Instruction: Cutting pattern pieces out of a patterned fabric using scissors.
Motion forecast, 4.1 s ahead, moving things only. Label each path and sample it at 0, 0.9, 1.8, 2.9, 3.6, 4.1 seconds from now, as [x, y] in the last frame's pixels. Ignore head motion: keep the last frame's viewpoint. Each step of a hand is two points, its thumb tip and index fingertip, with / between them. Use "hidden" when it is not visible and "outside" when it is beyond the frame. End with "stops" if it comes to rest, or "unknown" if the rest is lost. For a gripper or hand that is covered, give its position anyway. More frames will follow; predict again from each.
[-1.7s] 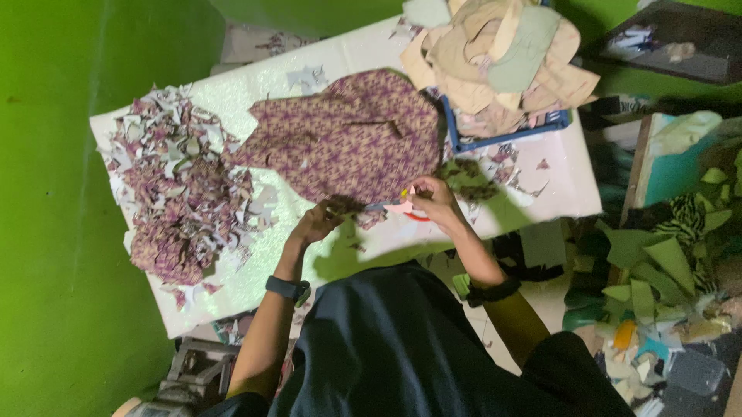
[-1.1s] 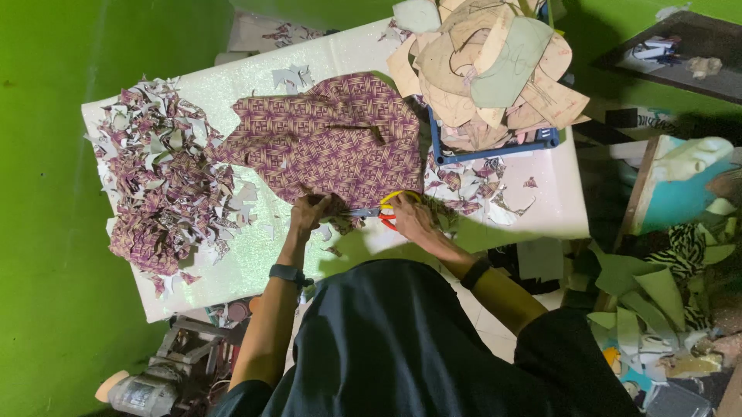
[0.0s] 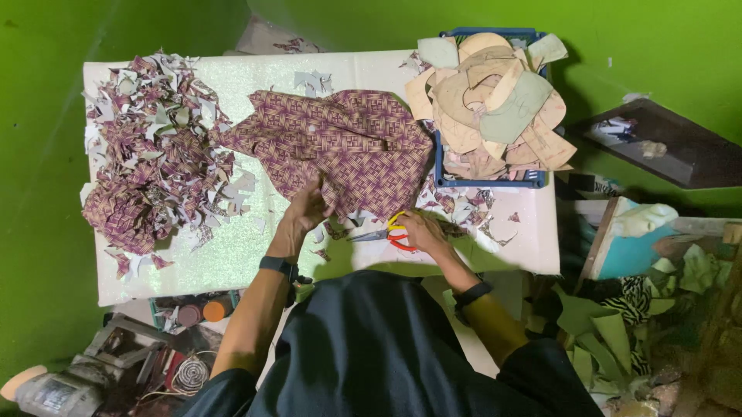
scissors with orange and yellow handles: [388, 233] [403, 254] stops
purple patterned fabric: [336, 148] [323, 156] [324, 157] [323, 148] stops
pink paper pattern template: hidden hidden hidden [360, 182] [359, 174] [353, 161]
left hand: [316, 178]/[322, 188] [330, 160]/[340, 162] [336, 163]/[357, 163] [327, 162]/[344, 168] [352, 173]/[353, 157] [347, 165]/[348, 166]
right hand: [408, 236]/[395, 222] [376, 171]/[382, 175] [432, 139]/[419, 160] [374, 175]/[376, 172] [375, 169]/[379, 165] [381, 180]/[380, 163]

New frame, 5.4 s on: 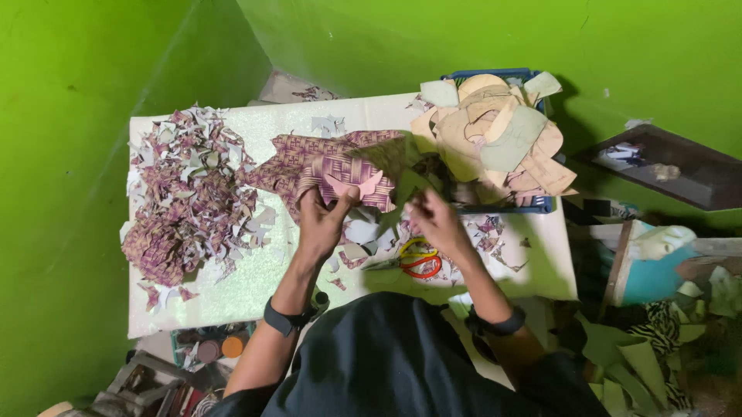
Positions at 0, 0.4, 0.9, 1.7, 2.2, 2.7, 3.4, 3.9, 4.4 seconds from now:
scissors with orange and yellow handles: [406, 259] [396, 264] [402, 261] [379, 236] [374, 241] [373, 230] stops
purple patterned fabric: [333, 170] [324, 169] [321, 171] [311, 168] [296, 165] [308, 173] stops
pink paper pattern template: [352, 188] [342, 174] [335, 178] [337, 157] [319, 153] [339, 166] [347, 163] stops
left hand: [355, 191]/[352, 191] [343, 177]/[339, 174] [338, 182]/[333, 179] [327, 170]/[334, 184] [313, 167]/[315, 186] [332, 175]/[337, 191] [342, 174]/[350, 199] [339, 172]/[339, 186] [341, 175]/[349, 199]
right hand: [409, 208]/[415, 206] [420, 267]/[415, 254] [422, 261]/[420, 247] [388, 249]/[374, 254] [385, 255]/[369, 254] [376, 237]/[370, 251] stops

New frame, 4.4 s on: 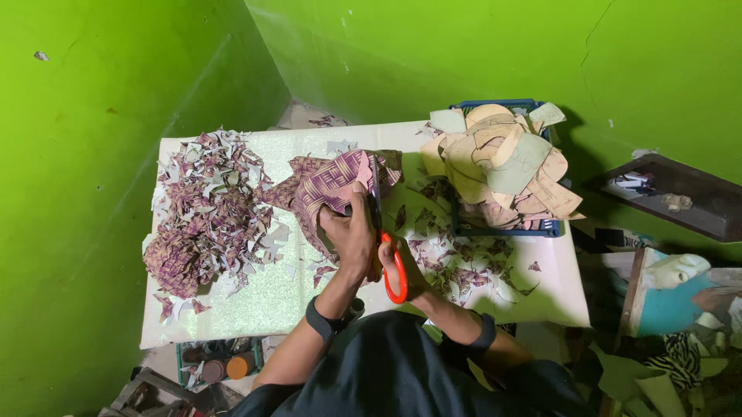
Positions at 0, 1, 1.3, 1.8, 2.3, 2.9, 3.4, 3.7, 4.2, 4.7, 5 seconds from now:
scissors with orange and yellow handles: [384, 236] [390, 229] [391, 227] [396, 232] [408, 239] [423, 251] [436, 265] [440, 268] [436, 271] [431, 266] [425, 263]
purple patterned fabric: [327, 185] [330, 183] [330, 182] [327, 178] [333, 181] [342, 182] [348, 192] [344, 192] [346, 196] [337, 196] [337, 196]
pink paper pattern template: [363, 175] [369, 178] [369, 178] [353, 187] [351, 201] [350, 223] [349, 248] [348, 255] [362, 262] [364, 255] [375, 250]
left hand: [355, 184]/[362, 207] [360, 187]/[366, 209] [361, 188]/[363, 213] [348, 189]/[342, 186] [345, 203]/[338, 203] [345, 228]/[321, 231] [342, 253]/[316, 245] [343, 260]/[322, 244] [354, 270]/[329, 254] [359, 260]/[336, 239] [366, 257]/[341, 248]
right hand: [382, 247]/[382, 258] [390, 240]/[387, 255] [393, 241]/[388, 250] [404, 247]/[395, 258] [429, 258]/[409, 264] [456, 276]/[436, 277] [472, 286]/[452, 276] [470, 297]/[462, 271] [473, 304]/[457, 271] [458, 300]/[440, 275] [453, 290]/[435, 271]

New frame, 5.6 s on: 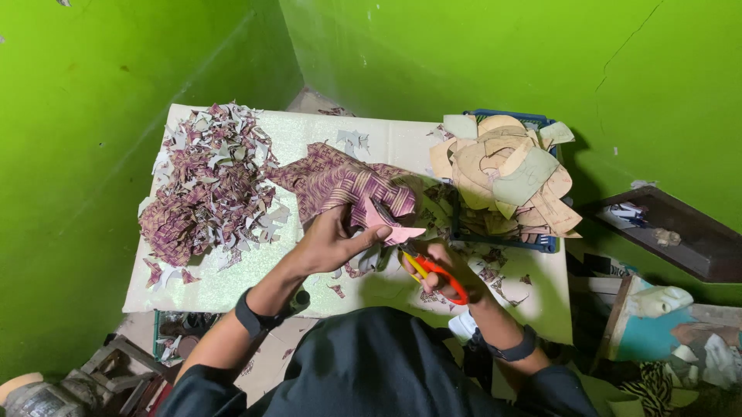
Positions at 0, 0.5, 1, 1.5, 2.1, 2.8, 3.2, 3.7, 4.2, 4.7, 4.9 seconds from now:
scissors with orange and yellow handles: [415, 256] [410, 254] [415, 254] [430, 252] [428, 258] [395, 254] [366, 258] [303, 254] [320, 216] [265, 191] [252, 192]
purple patterned fabric: [339, 185] [338, 185] [338, 186] [350, 182] [366, 177] [359, 170] [316, 174] [273, 182] [248, 210] stops
pink paper pattern template: [388, 229] [389, 227] [388, 235] [365, 253] [343, 257] [316, 253] [277, 251] [240, 249] [221, 189] [184, 197] [167, 202]
left hand: [384, 233]/[365, 225] [386, 232]/[369, 229] [387, 243]/[376, 230] [364, 260]/[367, 230] [337, 257]/[354, 242] [317, 252]/[331, 242] [274, 252]/[291, 245] [231, 254]/[277, 254] [222, 197]/[242, 146] [162, 207]/[122, 151] [155, 212]/[117, 165]
right hand: [430, 283]/[416, 272] [418, 269]/[413, 274] [426, 276]/[420, 274] [453, 279]/[437, 267] [456, 296]/[451, 261] [411, 276]/[403, 256] [377, 285]/[375, 266] [314, 280]/[320, 270] [300, 234]/[314, 236] [224, 216]/[242, 202] [209, 216]/[226, 204]

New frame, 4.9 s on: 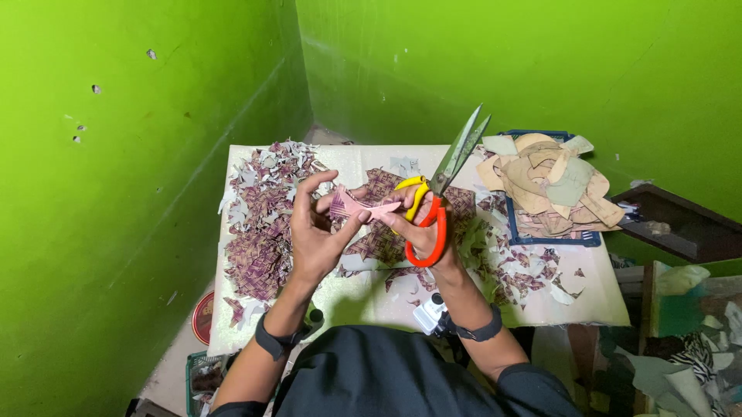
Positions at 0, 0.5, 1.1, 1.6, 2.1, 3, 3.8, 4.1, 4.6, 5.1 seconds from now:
scissors with orange and yellow handles: [435, 193] [417, 216] [413, 224] [416, 218] [417, 216] [401, 256] stops
pink paper pattern template: [364, 207] [363, 243] [382, 234] [381, 231] [379, 225] [347, 191] [352, 197] stops
left hand: [365, 215]/[337, 175] [340, 216]/[351, 207] [376, 242]/[376, 230] [380, 237]/[376, 230] [383, 233]/[375, 216] [352, 198]/[334, 187] [359, 204]/[345, 190] [359, 205]/[343, 191] [362, 210]/[345, 195] [357, 213]/[342, 196]
right hand: [390, 219]/[408, 206] [385, 230]/[403, 222] [384, 234]/[394, 216] [391, 226]/[408, 220] [391, 226]/[408, 221] [392, 281]/[384, 255] [389, 277]/[387, 254] [393, 281]/[389, 258] [398, 287]/[396, 264] [399, 294]/[397, 265]

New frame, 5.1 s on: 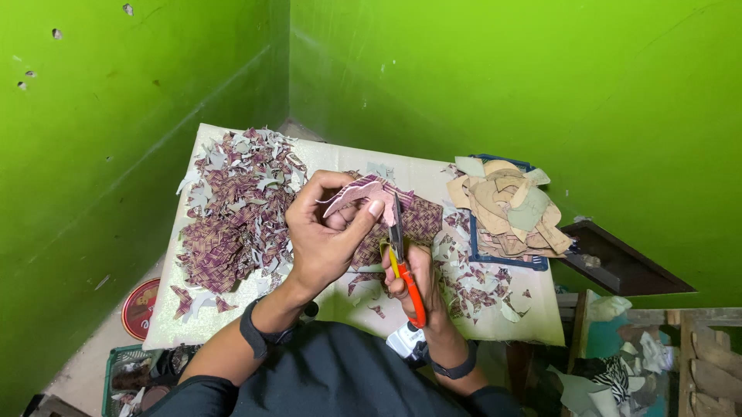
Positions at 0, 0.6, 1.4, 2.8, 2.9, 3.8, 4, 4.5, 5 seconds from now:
pink paper pattern template: [369, 193] [361, 188] [356, 184] [357, 187] [357, 186] [368, 200] [367, 200] [379, 208] [371, 205]
left hand: [372, 206]/[359, 187] [367, 198]/[351, 186] [362, 194]/[346, 178] [367, 198]/[356, 181] [365, 197]/[354, 181] [374, 212]/[368, 194] [373, 215]/[369, 197] [385, 224]/[380, 207] [377, 219]/[373, 201]
right hand: [398, 292]/[388, 266] [378, 286]/[385, 260] [390, 254]/[385, 255] [384, 276]/[389, 272] [386, 279]/[387, 265] [408, 293]/[389, 272] [407, 292]/[401, 276] [402, 290]/[391, 268] [388, 265]/[393, 269]

